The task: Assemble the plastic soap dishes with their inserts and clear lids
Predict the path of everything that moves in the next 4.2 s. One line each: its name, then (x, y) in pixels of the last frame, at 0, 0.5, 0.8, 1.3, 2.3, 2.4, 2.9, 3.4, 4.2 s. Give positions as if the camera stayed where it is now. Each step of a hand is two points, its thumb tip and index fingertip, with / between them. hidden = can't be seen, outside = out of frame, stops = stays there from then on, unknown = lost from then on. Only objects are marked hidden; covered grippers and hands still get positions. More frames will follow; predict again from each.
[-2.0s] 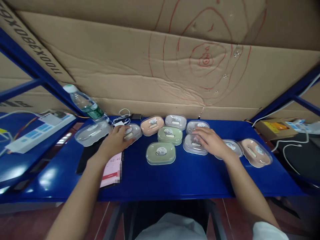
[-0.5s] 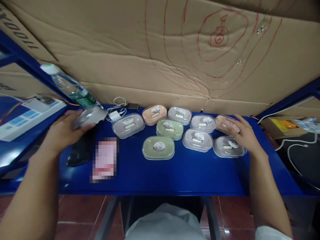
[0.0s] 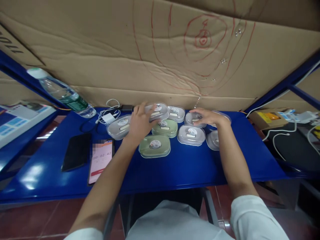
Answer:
gray soap dish insert: (158, 111) (157, 114) (156, 115) (152, 108) (152, 108) (152, 108) (152, 108) (150, 107) (161, 104)
clear soap dish lid: (157, 109) (148, 104) (141, 107) (133, 109) stops
gray soap dish insert: (119, 128) (119, 128) (119, 128) (129, 130) (141, 128) (140, 130) (135, 131) stops
clear soap dish lid: (120, 125) (120, 125) (120, 125) (126, 126) (118, 126) stops
green soap dish insert: (154, 147) (154, 147) (154, 147) (154, 147) (154, 147) (154, 147) (154, 147) (151, 155) (165, 148)
clear soap dish lid: (155, 144) (155, 144) (155, 144) (155, 144) (155, 144) (155, 144) (155, 144) (152, 153) (166, 145)
left hand: (159, 118)/(155, 105) (152, 113)/(148, 102) (142, 112)/(137, 101) (134, 120)/(134, 116) (139, 129)/(140, 122) (139, 125)/(141, 117) (124, 149)/(115, 137) (154, 164)/(152, 148) (167, 158)/(163, 142)
right hand: (194, 124)/(189, 113) (194, 116)/(191, 110) (172, 131)/(167, 126) (171, 125)/(165, 121) (172, 134)/(163, 131) (172, 131)/(164, 128) (175, 133)/(166, 130) (159, 113)/(155, 111) (162, 110)/(160, 107)

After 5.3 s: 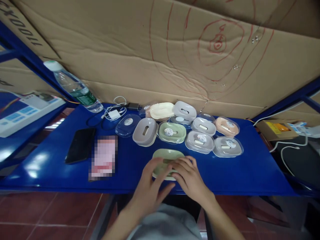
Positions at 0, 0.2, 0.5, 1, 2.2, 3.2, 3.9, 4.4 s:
green soap dish insert: (167, 163) (172, 147) (183, 126) (193, 125) stops
clear soap dish lid: (170, 132) (170, 132) (170, 132) (166, 132) (158, 133) stops
cream soap dish base: (168, 167) (166, 168) (168, 157) (157, 155) (157, 153) (152, 153) stops
gray soap dish insert: (199, 142) (199, 142) (199, 142) (199, 142) (197, 144) (185, 155) (194, 138) (194, 138)
clear soap dish lid: (201, 139) (201, 139) (201, 139) (201, 139) (199, 142) (207, 158) stops
left hand: (169, 180)/(172, 167) (169, 188)/(173, 178) (177, 178)/(179, 166) (169, 163)/(169, 148) (166, 165)/(172, 158) (191, 169)/(176, 148) (188, 171)/(189, 154) (187, 175)/(191, 165)
right hand: (173, 172)/(167, 166) (179, 158)/(175, 152) (193, 131)/(191, 127) (177, 147)/(173, 138) (206, 156)/(203, 143) (194, 172)/(188, 161) (218, 151)/(215, 141) (223, 149)/(220, 139)

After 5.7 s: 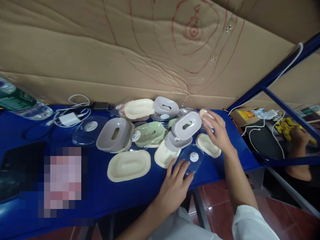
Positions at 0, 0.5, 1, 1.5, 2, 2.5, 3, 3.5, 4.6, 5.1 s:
gray soap dish insert: (166, 107) (166, 107) (166, 107) (166, 107) (166, 107) (166, 107) (166, 107) (158, 105) (189, 109) (189, 109)
clear soap dish lid: (191, 160) (191, 157) (192, 157) (192, 157) (192, 158) (192, 159) (192, 169) stops
peach soap dish insert: (206, 118) (206, 120) (203, 118) (196, 115) (206, 111) stops
clear soap dish lid: (209, 116) (210, 110) stops
left hand: (186, 177)/(191, 174) (188, 178)/(193, 173) (188, 179)/(193, 173) (188, 178)/(193, 173) (188, 178)/(193, 173) (189, 178)/(193, 173) (176, 172)/(179, 162) (179, 167)/(183, 152) (176, 169)/(184, 156) (176, 169)/(184, 156)
right hand: (203, 125)/(202, 116) (209, 112)/(205, 109) (200, 122)/(201, 119) (201, 118)/(196, 115) (188, 130)/(183, 127) (192, 123)/(187, 117) (201, 119)/(195, 114) (165, 111)/(158, 104) (166, 118)/(161, 108) (165, 121)/(157, 119)

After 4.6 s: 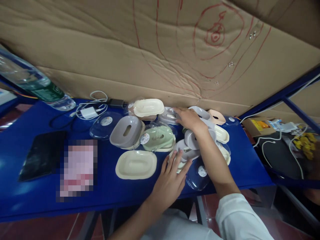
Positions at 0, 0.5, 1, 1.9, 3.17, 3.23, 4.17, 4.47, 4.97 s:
gray soap dish insert: (170, 116) (170, 117) (170, 117) (175, 112) hidden hidden (177, 114) stops
left hand: (182, 173)/(192, 161) (183, 173)/(191, 161) (182, 173)/(192, 161) (133, 140)/(126, 129) (151, 170)/(152, 157) (151, 170)/(153, 157) (151, 170)/(153, 156) (152, 170)/(154, 157) (155, 180)/(160, 167)
right hand: (176, 120)/(172, 110) (176, 123)/(168, 120) (176, 124)/(166, 119) (178, 116)/(168, 111) (149, 116)/(145, 106) (147, 114)/(146, 107) unknown

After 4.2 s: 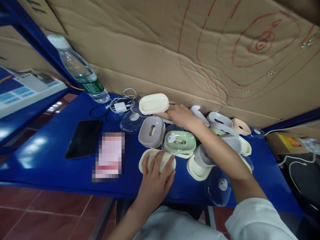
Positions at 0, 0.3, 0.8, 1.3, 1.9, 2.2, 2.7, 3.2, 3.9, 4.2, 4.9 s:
cream soap dish base: (157, 162) (157, 162) (158, 164) (165, 166) (180, 182) (177, 182) (178, 180) (179, 183) hidden hidden hidden
gray soap dish insert: (203, 157) (203, 157) (203, 157) (203, 157) (203, 157) (201, 150) (202, 149) (211, 159) (182, 175) (179, 178) (182, 178)
clear soap dish lid: (218, 186) (218, 186) (218, 186) (222, 169) (219, 176) stops
left hand: (171, 170)/(174, 157) (172, 170)/(175, 157) (174, 180)/(179, 169) (177, 183)/(186, 171) (176, 196)/(180, 183) (170, 192)/(177, 179) (170, 192)/(175, 171) (170, 193)/(171, 168) (169, 191)/(169, 169) (170, 191)/(173, 170) (169, 192)/(176, 180)

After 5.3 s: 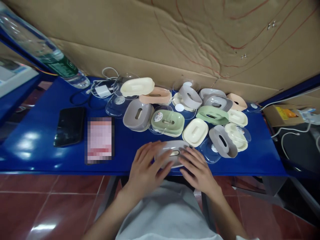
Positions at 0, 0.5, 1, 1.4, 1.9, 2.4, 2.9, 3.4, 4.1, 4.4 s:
clear soap dish lid: (161, 118) (162, 118) (165, 147) (168, 149) (167, 149) (168, 148) (169, 150) (169, 149) (134, 141) (6, 137)
gray soap dish insert: (173, 153) (168, 148) (165, 149) (167, 151) (167, 151) (168, 150) (168, 152) (168, 152) (133, 146) (12, 140)
left hand: (169, 159)/(173, 149) (163, 136)/(168, 121) (153, 167)/(168, 157) (159, 161)/(158, 140) (158, 163)/(158, 145) (159, 161)/(158, 144) (160, 165)/(159, 146) (160, 164)/(160, 146) (135, 158)/(119, 143) (57, 152)/outside
right hand: (183, 169)/(178, 159) (185, 163)/(181, 152) (178, 164)/(174, 152) (178, 165)/(173, 158) (178, 165)/(172, 156) (179, 162)/(171, 153) (177, 167)/(172, 157) (178, 164)/(171, 156) (179, 164)/(175, 151) (178, 163)/(173, 155)

